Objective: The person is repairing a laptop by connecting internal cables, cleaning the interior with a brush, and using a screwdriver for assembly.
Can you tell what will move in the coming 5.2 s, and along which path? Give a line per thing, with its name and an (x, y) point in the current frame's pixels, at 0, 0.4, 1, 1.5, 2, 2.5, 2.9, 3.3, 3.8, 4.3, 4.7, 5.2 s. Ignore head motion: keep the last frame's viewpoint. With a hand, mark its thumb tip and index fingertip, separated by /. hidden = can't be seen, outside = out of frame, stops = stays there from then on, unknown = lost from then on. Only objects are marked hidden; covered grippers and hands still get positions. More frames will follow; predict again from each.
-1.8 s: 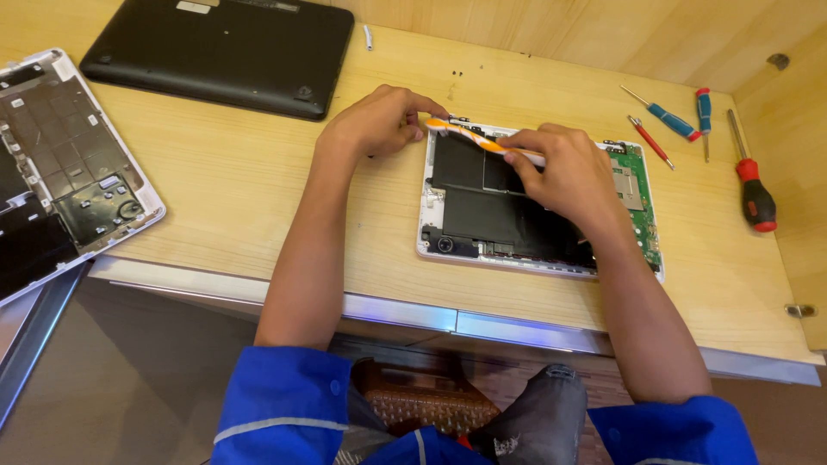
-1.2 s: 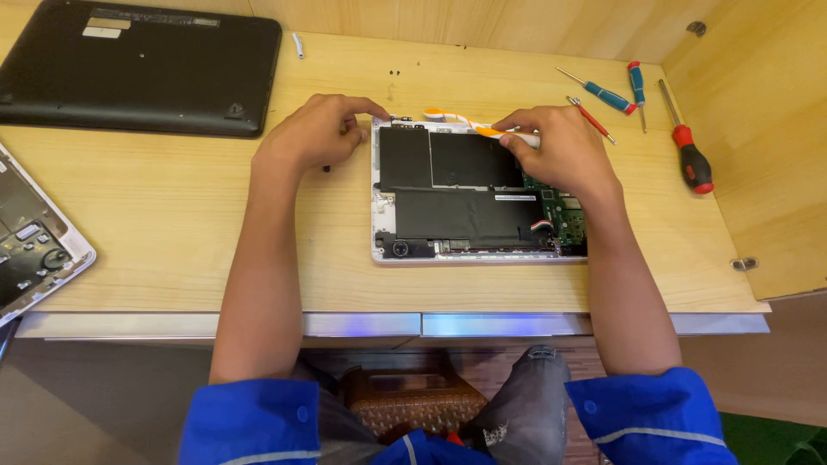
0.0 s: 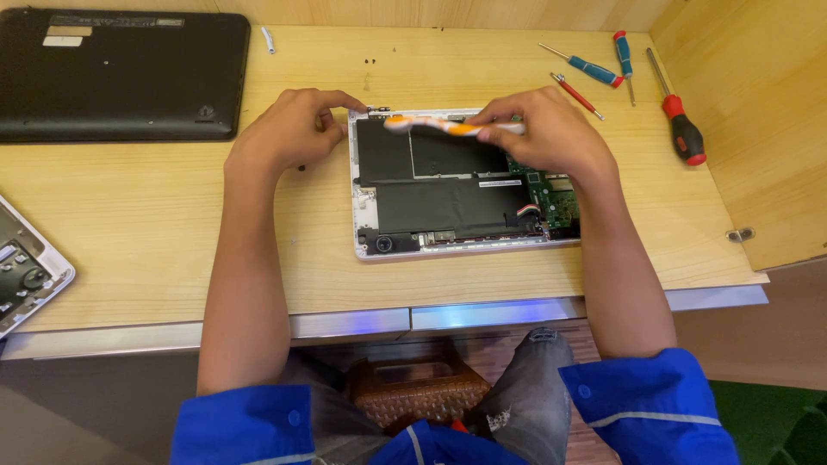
orange and white toothbrush: (457, 128) (478, 168) (598, 142) (605, 212) (567, 144) (599, 214) (611, 247) (578, 154) (604, 206) (538, 148) (546, 214) (482, 257)
left hand: (339, 135)/(363, 116) (354, 121)/(361, 120) (383, 148)/(360, 119) (425, 131)/(400, 96) (490, 202)/(478, 141) (482, 192)/(479, 142) stops
right hand: (478, 136)/(470, 129) (508, 166)/(498, 164) (629, 160)/(618, 148) (623, 243)/(615, 227) (580, 169)/(576, 172) (604, 245)/(601, 241) (622, 281)/(614, 283) (590, 179)/(584, 191) (624, 240)/(614, 240) (552, 171)/(551, 175) (558, 245)/(563, 240) (491, 293)/(497, 260)

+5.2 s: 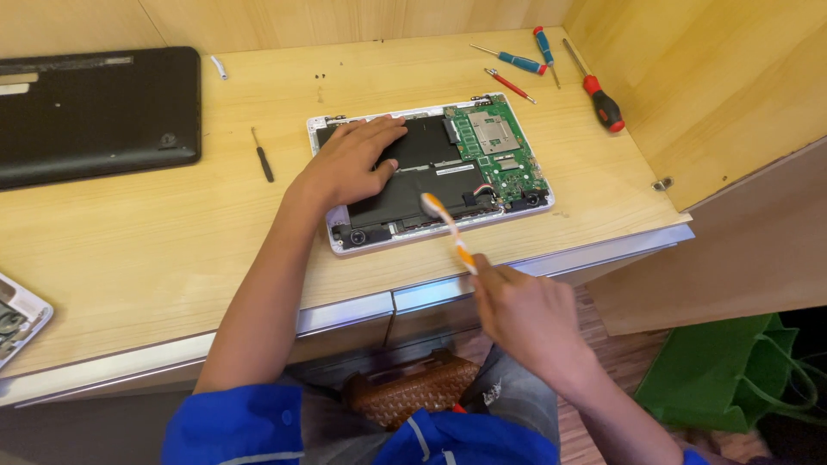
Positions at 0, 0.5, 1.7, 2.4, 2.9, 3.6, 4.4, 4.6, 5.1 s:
orange and white toothbrush: (461, 251) (500, 266) (533, 259) (503, 258) (506, 269) (464, 275) (557, 263) (565, 252) (567, 220)
right hand: (475, 282)/(476, 251) (507, 304)/(506, 281) (537, 292)/(537, 269) (514, 290)/(510, 268) (520, 298)/(521, 297) (482, 306)/(471, 284) (564, 292)/(563, 301) (564, 279)/(566, 271) (568, 244)/(573, 238)

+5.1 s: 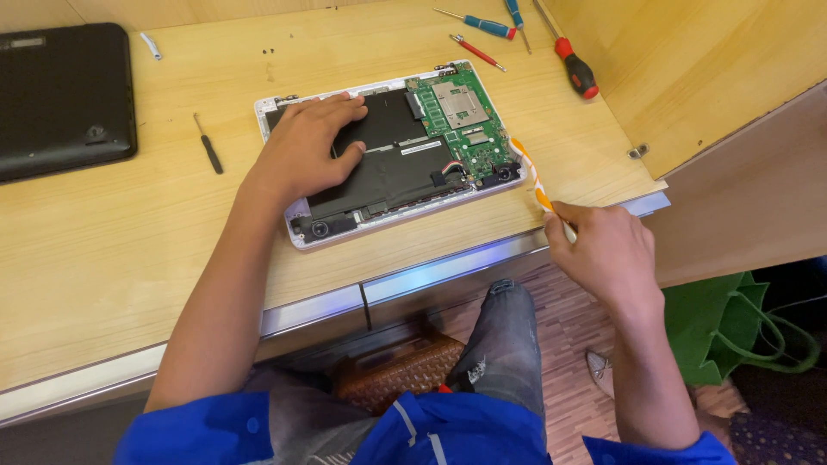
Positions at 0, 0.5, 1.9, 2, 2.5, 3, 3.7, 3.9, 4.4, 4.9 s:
orange and white toothbrush: (541, 196) (556, 208) (336, 116) (341, 119) (316, 127) (390, 176) (548, 148) (568, 134) (548, 104) (557, 110)
left hand: (361, 147)/(366, 115) (360, 145)/(365, 113) (305, 109)/(280, 51) (286, 98)/(265, 50) (243, 63)/(248, 50) (250, 61)/(252, 49) (210, 51)/(229, 48) (205, 44)/(225, 46) (294, 83)/(272, 55) (408, 231)/(409, 147)
right hand: (543, 222)/(549, 215) (565, 228)/(570, 236) (355, 155)/(355, 159) (360, 153)/(363, 162) (330, 165)/(334, 173) (391, 199)/(416, 210) (544, 178)/(550, 160) (569, 157)/(576, 136) (541, 127)/(549, 101) (485, 207)/(493, 129)

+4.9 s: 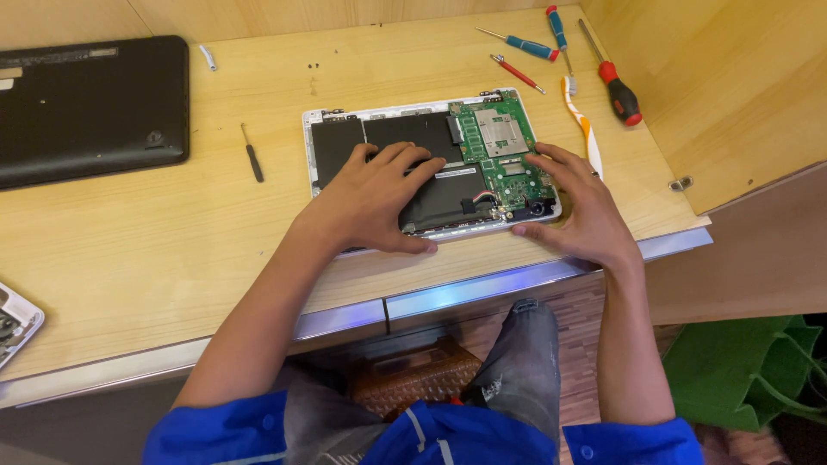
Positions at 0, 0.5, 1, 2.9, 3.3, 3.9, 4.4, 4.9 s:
white laptop with exposed internals: (430, 171) (430, 171) (430, 171) (425, 91) (422, 92) (416, 95) (417, 102) (438, 154)
left hand: (432, 252)/(440, 168) (425, 244)/(435, 180) (435, 245)/(445, 193) unknown
right hand: (511, 233)/(525, 157) (540, 194)/(542, 197) (542, 210)/(544, 197) (445, 276)/(444, 222) (447, 274)/(445, 222) (450, 266)/(448, 220) (452, 264)/(451, 221) (470, 252)/(464, 235)

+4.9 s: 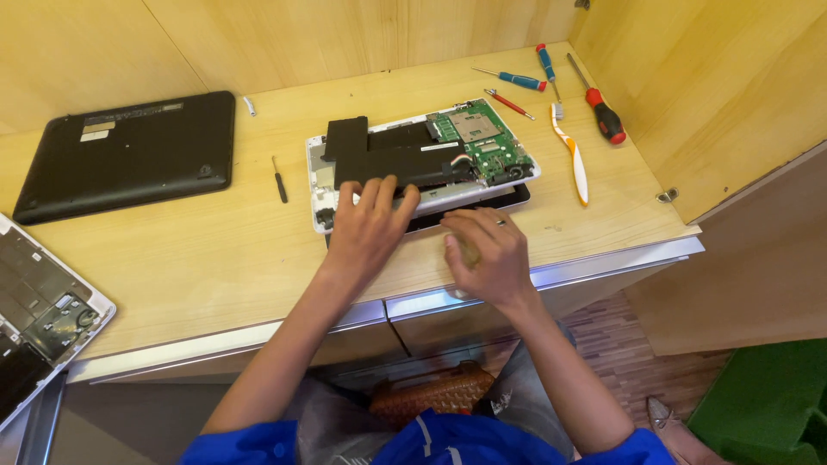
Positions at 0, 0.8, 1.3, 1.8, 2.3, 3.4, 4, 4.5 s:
flat black laptop battery: (385, 155) (398, 168) (400, 173) (400, 175) (397, 176) stops
left hand: (397, 199)/(407, 194) (406, 200)/(395, 159) (415, 221)/(399, 172) (417, 223)/(394, 178) (416, 202)/(401, 174) (422, 229)/(398, 178) (412, 226)/(395, 182) (415, 225)/(398, 182)
right hand: (445, 238)/(440, 225) (495, 215)/(512, 181) (492, 216)/(502, 184) (493, 214)/(499, 187) (494, 213)/(500, 187) (492, 212)/(492, 190) stops

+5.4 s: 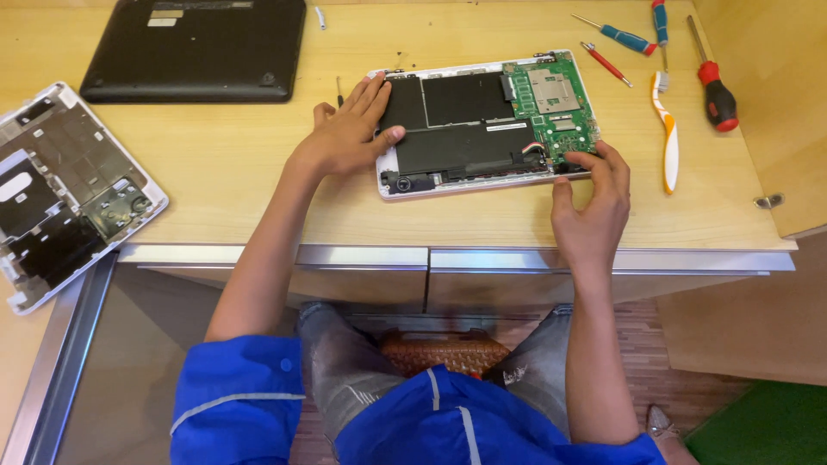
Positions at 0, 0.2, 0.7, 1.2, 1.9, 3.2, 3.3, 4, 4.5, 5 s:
small black screwdriver: (340, 96) (340, 96) (340, 96) (340, 96) hidden (422, 125) (390, 102) (349, 111) (321, 118) (321, 118)
left hand: (401, 126)/(387, 84) (337, 104)/(339, 93) (304, 92)/(311, 94) (340, 83)/(331, 83) (332, 78)/(330, 85) (427, 73)/(433, 79) (394, 53)/(398, 56) (349, 72)/(338, 77) (444, 83)/(448, 82) (420, 69)/(420, 73)
right hand: (565, 181)/(568, 157) (566, 182)/(569, 159) (566, 181)/(569, 159) (572, 178)/(571, 158) (569, 181)/(568, 160) (437, 77)/(439, 75) (452, 73)/(454, 75) (471, 70)/(472, 70) (450, 81)/(448, 74) (611, 8)/(603, 4)

